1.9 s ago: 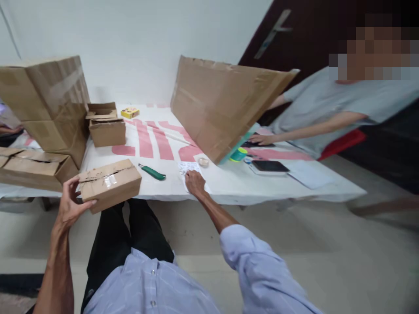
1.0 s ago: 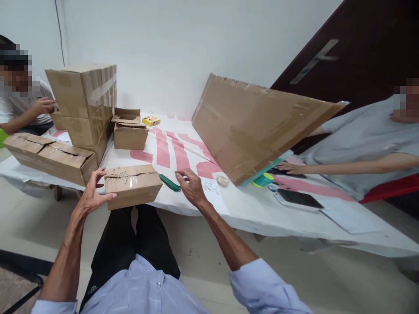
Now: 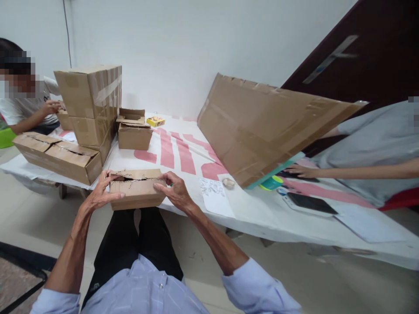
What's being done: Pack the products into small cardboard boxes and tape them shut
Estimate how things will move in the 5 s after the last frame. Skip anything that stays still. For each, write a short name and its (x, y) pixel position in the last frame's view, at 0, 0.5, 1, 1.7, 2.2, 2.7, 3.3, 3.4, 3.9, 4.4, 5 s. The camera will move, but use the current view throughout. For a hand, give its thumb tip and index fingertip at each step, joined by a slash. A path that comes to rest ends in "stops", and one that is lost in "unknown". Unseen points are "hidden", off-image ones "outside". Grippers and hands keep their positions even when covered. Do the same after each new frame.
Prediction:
green utility knife: (173, 182) (173, 182) (171, 174) (149, 177) (170, 174) (174, 179) (177, 184) stops
left hand: (124, 194)/(123, 179) (125, 197)/(124, 180) (125, 198)/(124, 181) (128, 198)/(127, 180) (126, 198)/(125, 174) (127, 200)/(120, 167) (121, 200)/(120, 167) (120, 199)/(120, 168) (126, 203)/(120, 167) (126, 203)/(120, 167) (125, 210)/(118, 170)
right hand: (155, 185)/(158, 181) (167, 173)/(167, 177) (174, 179)/(174, 179) (150, 177)/(152, 177) (169, 172)/(173, 174) (173, 177)/(173, 178) (152, 199)/(150, 203) (153, 208)/(150, 210) (155, 186)/(157, 176) (172, 174)/(164, 169) (171, 181)/(168, 183)

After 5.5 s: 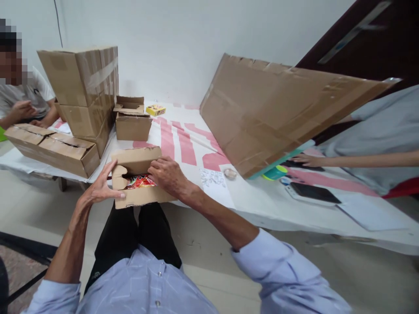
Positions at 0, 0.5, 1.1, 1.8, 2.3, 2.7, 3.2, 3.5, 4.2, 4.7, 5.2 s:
small cardboard box: (140, 179) (139, 177) (141, 166) (148, 151) (148, 151) (148, 151) (148, 151) (148, 151) (148, 151) (141, 160) (146, 166)
red snack bag: (140, 182) (138, 184) (157, 137) (138, 157) (151, 212) (154, 200) (137, 168) (138, 168) (149, 132) (207, 119) (166, 134)
left hand: (125, 196)/(117, 159) (115, 205)/(117, 163) (125, 179)/(116, 146) (109, 156)/(113, 147) (120, 206)/(125, 183) (106, 187)/(105, 162) (123, 165)/(119, 157) (124, 169)/(119, 160) (124, 139)/(119, 124) (116, 175)/(106, 139) (121, 186)/(118, 153)
right hand: (149, 173)/(150, 176) (141, 185)/(143, 180) (162, 137)/(166, 146) (183, 147)/(155, 146) (179, 160)/(157, 167) (168, 187)/(162, 162) (150, 160)/(147, 151) (149, 164)/(148, 155) (164, 140)/(158, 128) (208, 128)/(210, 126) (170, 140)/(174, 140)

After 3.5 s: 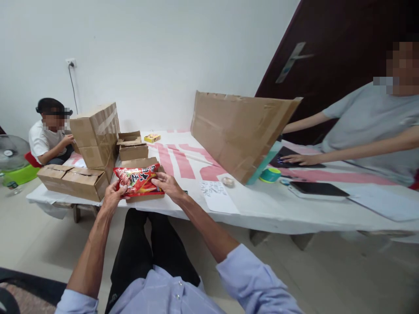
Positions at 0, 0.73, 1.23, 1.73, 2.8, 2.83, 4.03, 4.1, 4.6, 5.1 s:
small cardboard box: (141, 164) (141, 164) (144, 180) (151, 191) (138, 168) (138, 168) (133, 150) stops
red snack bag: (139, 181) (138, 156) (183, 144) (163, 159) hidden hidden hidden hidden hidden hidden
left hand: (131, 186)/(127, 181) (128, 163)/(124, 155) (126, 194)/(116, 167) (131, 203)/(126, 177) (129, 177)/(119, 167) (129, 177)/(118, 168) (143, 158)/(141, 162) unknown
right hand: (150, 180)/(149, 175) (153, 160)/(150, 153) (191, 149)/(194, 147) (169, 162)/(172, 161) (156, 172)/(155, 171) (155, 173)/(154, 171) (168, 188)/(166, 183) (168, 187)/(167, 181) (180, 194)/(179, 190) (180, 193)/(181, 190)

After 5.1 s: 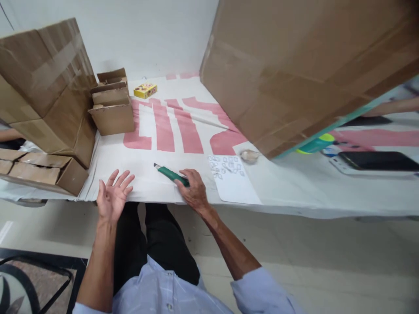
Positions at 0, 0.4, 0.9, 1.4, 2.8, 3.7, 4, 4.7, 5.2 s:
small cardboard box: (48, 173) (48, 173) (48, 173) (57, 176) (136, 187) (144, 189) (141, 193) (142, 193) (144, 191)
green utility knife: (172, 175) (166, 181) (166, 181) (166, 181) (166, 181) (166, 181) (166, 181) hidden hidden
left hand: (102, 177)/(119, 172) (95, 180)/(120, 174) (108, 200)/(99, 191) (73, 190)/(59, 180) (106, 213)/(96, 195) (122, 228)/(105, 190) (121, 230)/(104, 191) (136, 239)/(115, 192) (140, 234)/(119, 188)
right hand: (177, 179)/(177, 174) (195, 172)/(173, 172) (174, 182)/(174, 178) (174, 171)/(175, 167) (154, 181)/(154, 168) (169, 181)/(166, 172) (164, 182)/(160, 177) (151, 186)/(148, 184) (156, 181)/(153, 180)

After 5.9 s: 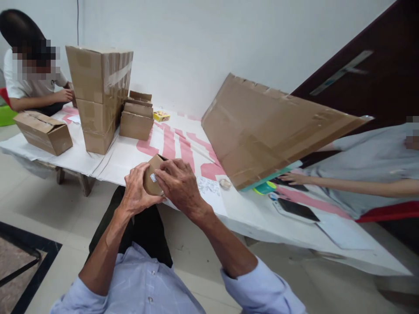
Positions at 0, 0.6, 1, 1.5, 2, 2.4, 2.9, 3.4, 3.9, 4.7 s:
small white sticker: (153, 178) hidden hidden hidden hidden (158, 180) hidden hidden hidden (174, 175)
right hand: (157, 174)/(153, 177) (157, 177)/(153, 181) (157, 177)/(154, 181) (157, 175)/(155, 179) (158, 177)/(156, 179) (159, 178)/(158, 179) (159, 176)/(157, 179) (160, 176)/(158, 178) (161, 176)/(156, 178) (180, 170)/(177, 176)

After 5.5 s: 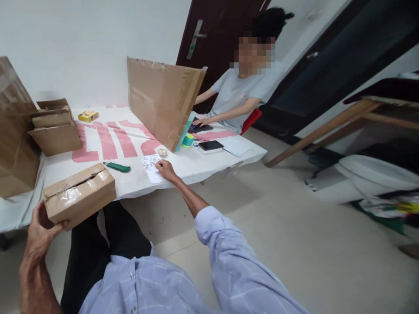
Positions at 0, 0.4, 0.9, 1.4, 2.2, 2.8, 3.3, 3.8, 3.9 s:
small cardboard box: (80, 195) (80, 194) (81, 195) (79, 196) (83, 200) (84, 201) stops
green utility knife: (117, 167) (117, 167) (117, 167) (117, 167) (117, 167) (117, 170) (117, 172) (114, 159) (104, 161)
left hand: (74, 219)/(51, 197) (70, 219)/(50, 198) (72, 220)/(49, 197) (69, 216)/(44, 196) (67, 213)/(51, 203) (67, 212)/(64, 200) (68, 218)/(65, 202) (71, 215)/(65, 200) (71, 215)/(64, 199)
right hand: (157, 165)/(157, 168) (155, 166)/(154, 170) (154, 166)/(153, 169) (153, 168)/(152, 169) (136, 163)/(134, 165) (105, 182)/(107, 181) (121, 173)/(122, 172) (120, 160)/(120, 164) (109, 160)/(113, 166)

